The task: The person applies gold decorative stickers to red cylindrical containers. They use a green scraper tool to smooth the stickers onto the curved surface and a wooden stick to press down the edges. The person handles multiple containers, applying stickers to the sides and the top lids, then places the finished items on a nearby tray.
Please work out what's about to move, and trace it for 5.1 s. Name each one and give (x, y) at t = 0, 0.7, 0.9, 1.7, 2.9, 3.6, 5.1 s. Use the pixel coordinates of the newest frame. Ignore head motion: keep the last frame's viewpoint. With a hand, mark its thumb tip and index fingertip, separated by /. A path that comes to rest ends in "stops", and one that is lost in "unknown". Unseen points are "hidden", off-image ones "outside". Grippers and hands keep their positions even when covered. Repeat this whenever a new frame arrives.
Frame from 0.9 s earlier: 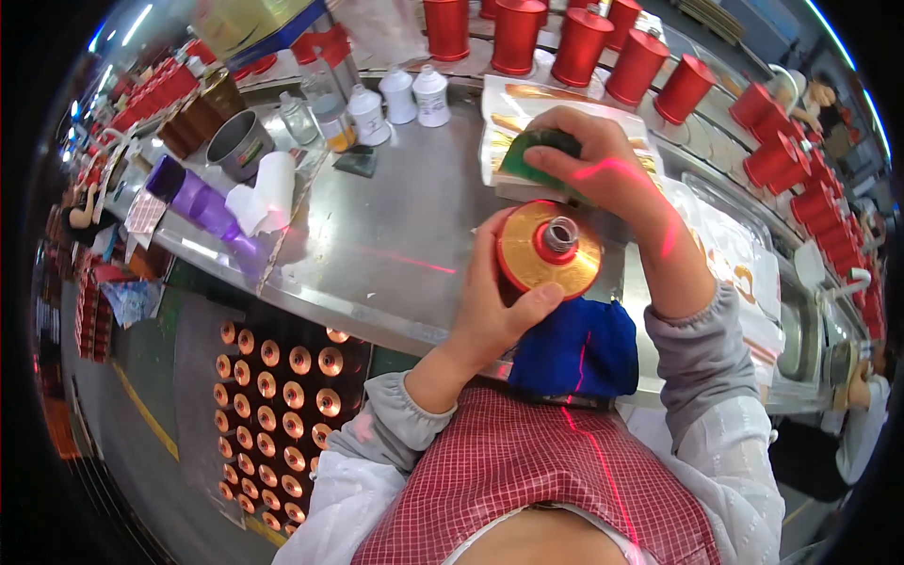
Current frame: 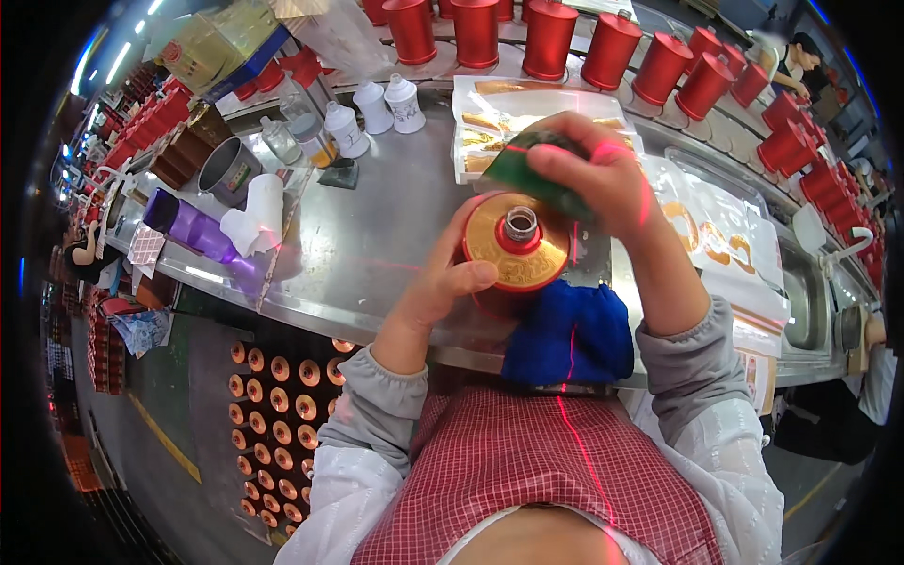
red cylindrical bottle with gold top: (514, 249) (507, 244) (508, 249) (514, 250) (500, 249) (507, 248) (590, 287)
green scraper: (534, 172) (512, 179) (505, 180) (495, 174) (536, 278) (525, 333) (642, 291)
left hand: (497, 267)/(504, 193) (528, 276)/(470, 195) (524, 283)/(478, 201) (518, 292)/(498, 202) (524, 300)/(446, 199) (530, 305)/(442, 198) (593, 225)/(597, 227)
right hand: (528, 157)/(529, 141) (516, 169)/(509, 144) (508, 169)/(498, 145) (494, 175)/(482, 151) (559, 324)/(554, 299) (552, 329)/(547, 308) (620, 295)/(629, 248)

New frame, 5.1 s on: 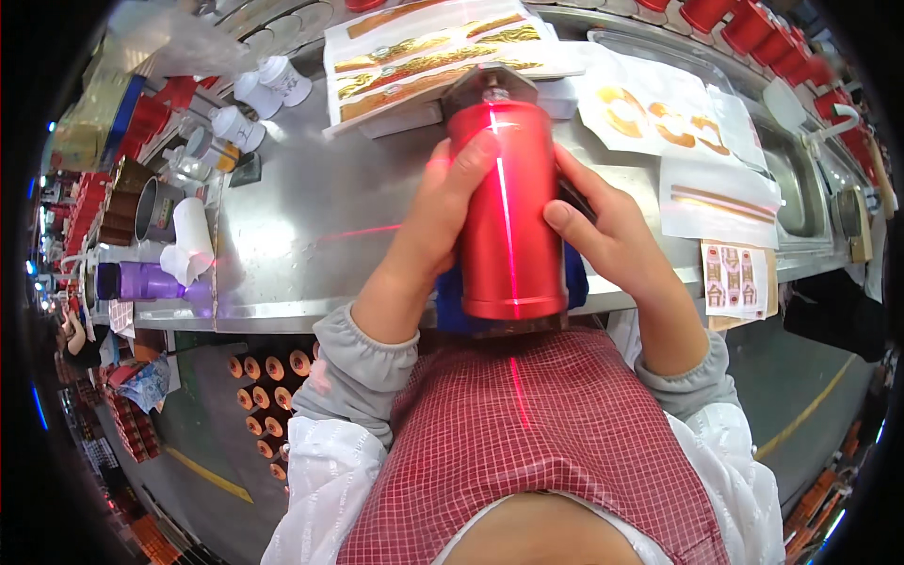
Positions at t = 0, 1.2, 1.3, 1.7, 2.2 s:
red cylindrical bottle with gold top: (507, 209) (457, 179) (458, 181) (455, 179) (702, 217)
left hand: (480, 136)/(500, 137) (415, 114)/(437, 113) (416, 114)/(435, 112) (417, 113)/(432, 113) (683, 303)/(687, 271)
right hand: (540, 211)/(549, 151) (749, 302)/(743, 283) (759, 310)/(753, 289) (750, 324)/(745, 299) (747, 318)/(751, 309)

